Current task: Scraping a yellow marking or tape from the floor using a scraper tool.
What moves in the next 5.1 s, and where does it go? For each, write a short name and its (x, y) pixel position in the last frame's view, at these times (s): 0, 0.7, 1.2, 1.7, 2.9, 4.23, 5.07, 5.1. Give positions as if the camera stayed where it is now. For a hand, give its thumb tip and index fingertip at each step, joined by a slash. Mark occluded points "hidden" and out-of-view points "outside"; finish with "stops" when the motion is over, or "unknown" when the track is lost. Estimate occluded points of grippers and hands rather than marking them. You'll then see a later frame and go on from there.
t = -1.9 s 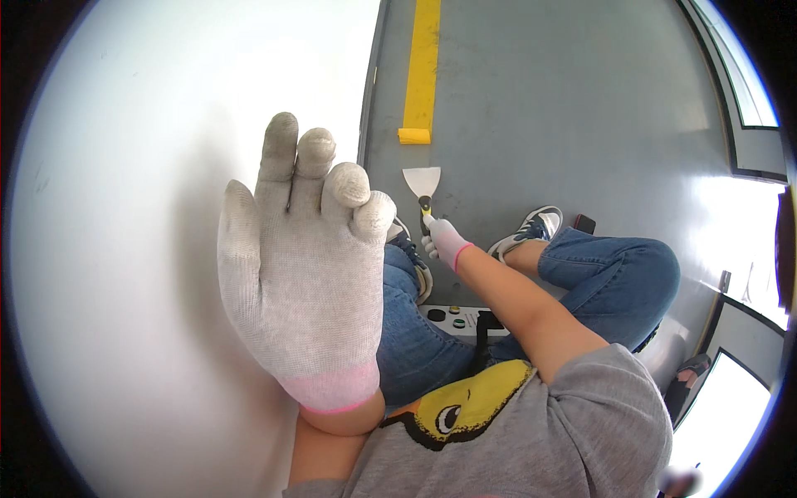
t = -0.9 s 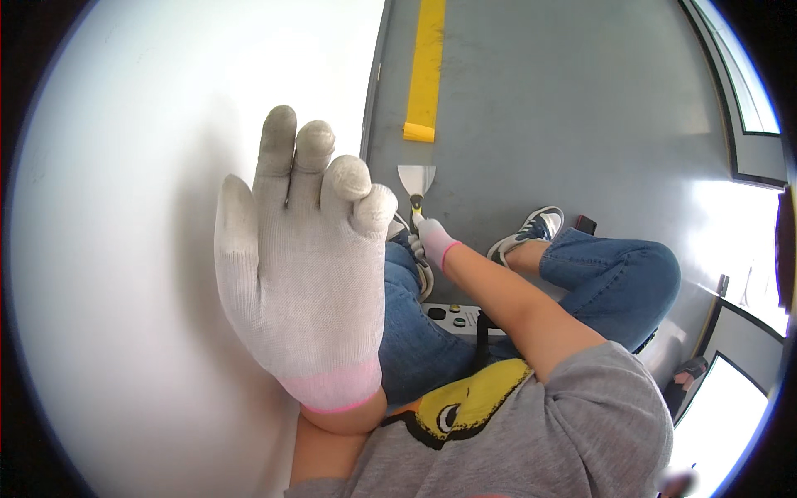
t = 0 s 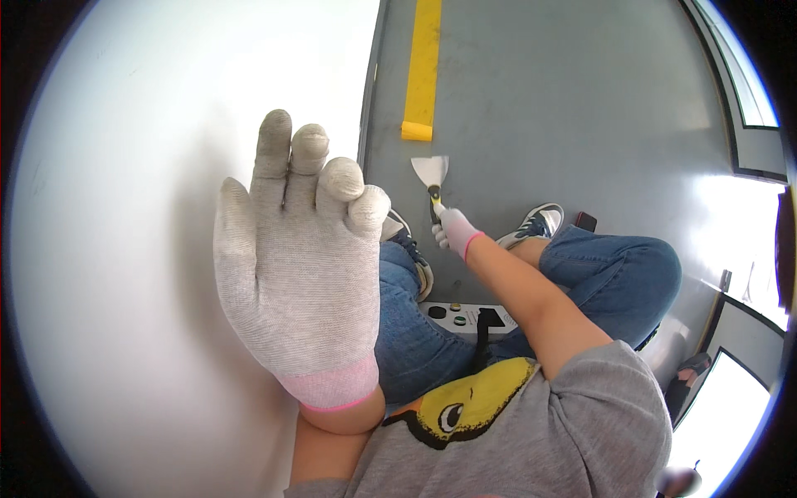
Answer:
metal scraper with black and yellow handle: (433, 190) (415, 194) (402, 148) (418, 197) (422, 167) (412, 202) (411, 179) (407, 172)
left hand: (223, 190)/(291, 113) (210, 193)/(278, 114) (210, 189)/(273, 111) (212, 189)/(280, 109) (201, 194)/(270, 104) (192, 203)/(258, 114) (191, 197)/(260, 102) (192, 199)/(259, 106)
right hand: (434, 202)/(435, 216) (412, 205)/(414, 219) (398, 147)/(393, 162) (416, 209)/(418, 224) (424, 180)/(426, 196) (407, 212)/(408, 227) (409, 192)/(409, 208) (404, 187)/(405, 203)

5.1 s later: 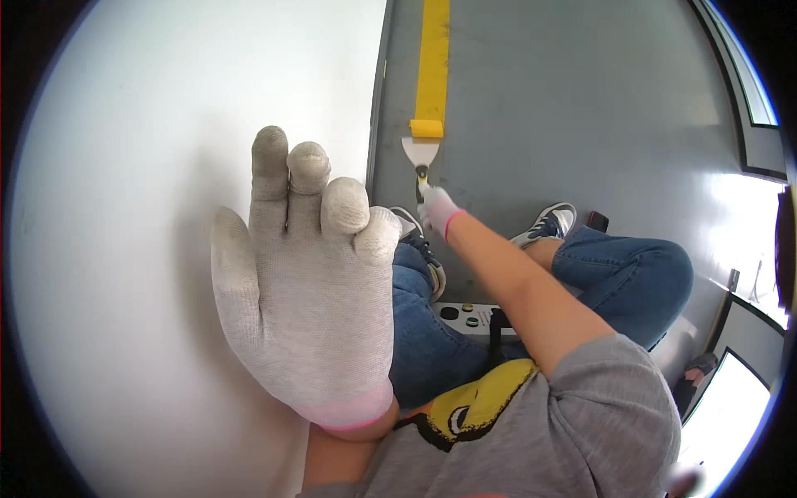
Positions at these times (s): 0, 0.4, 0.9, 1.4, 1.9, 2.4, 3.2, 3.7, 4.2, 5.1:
metal scraper with black and yellow handle: (421, 171) (410, 142) (442, 207) (441, 184) (426, 170) (435, 192) (419, 149) (447, 212) (442, 168) (432, 153)
left hand: (221, 217)/(289, 123) (220, 211)/(287, 124) (227, 213)/(296, 126) (225, 210)/(293, 122) (232, 211)/(302, 123) (228, 207)/(297, 125) (224, 211)/(303, 120) (241, 208)/(318, 124) (246, 211)/(318, 127) (246, 216)/(312, 133)
right hand: (418, 185)/(419, 202) (408, 144)/(402, 161) (443, 219)/(443, 236) (444, 198)/(445, 214) (423, 182)/(426, 198) (434, 199)/(435, 217) (418, 157)/(410, 174) (450, 225)/(453, 242) (438, 183)/(439, 199) (428, 163)/(420, 180)

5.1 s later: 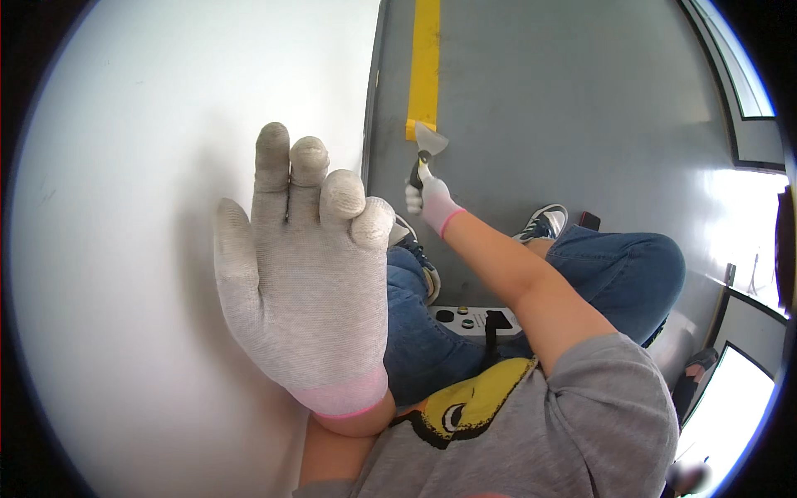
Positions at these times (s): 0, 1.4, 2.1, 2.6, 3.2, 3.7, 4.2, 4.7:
metal scraper with black and yellow handle: (425, 157) (438, 168) (429, 181) (435, 166) (416, 170) (411, 202) (411, 159) (425, 170)
left hand: (228, 206)/(294, 121) (234, 202)/(305, 118) (230, 205)/(300, 118) (230, 201)/(296, 118) (233, 211)/(301, 125) (233, 211)/(303, 123) (240, 207)/(310, 124) (253, 198)/(322, 119)
right hand: (420, 166)/(413, 184) (442, 181)/(445, 199) (433, 195)/(435, 211) (436, 174)/(429, 192) (412, 180)/(410, 194) (410, 213)/(409, 230) (408, 170)/(406, 187) (421, 187)/(422, 202)

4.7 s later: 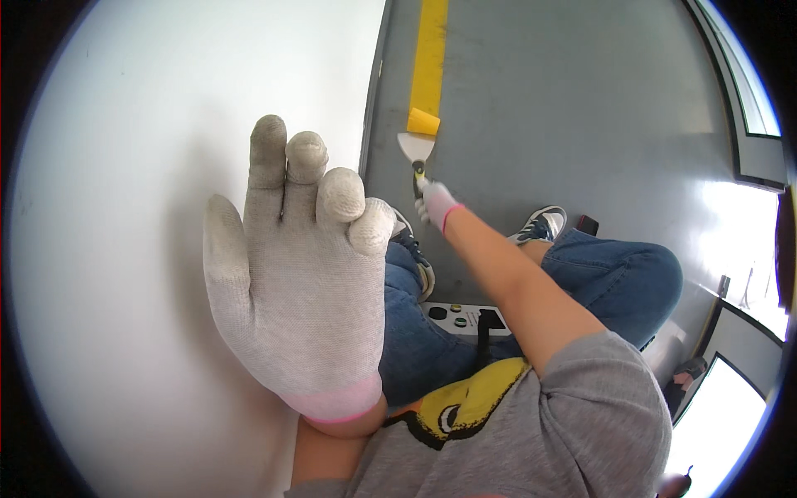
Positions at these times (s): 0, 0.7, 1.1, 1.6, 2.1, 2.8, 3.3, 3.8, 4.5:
metal scraper with black and yellow handle: (418, 166) (435, 204) (425, 165) (427, 188) (416, 189) (412, 155) (422, 183) (425, 188) (444, 168)
right hand: (414, 182)/(414, 198) (436, 215)/(438, 234) (425, 175)/(427, 193) (428, 202)/(430, 219) (418, 196)/(416, 215) (410, 164)/(403, 183) (422, 194)/(422, 211) (429, 200)/(432, 218) (449, 189)/(453, 205)

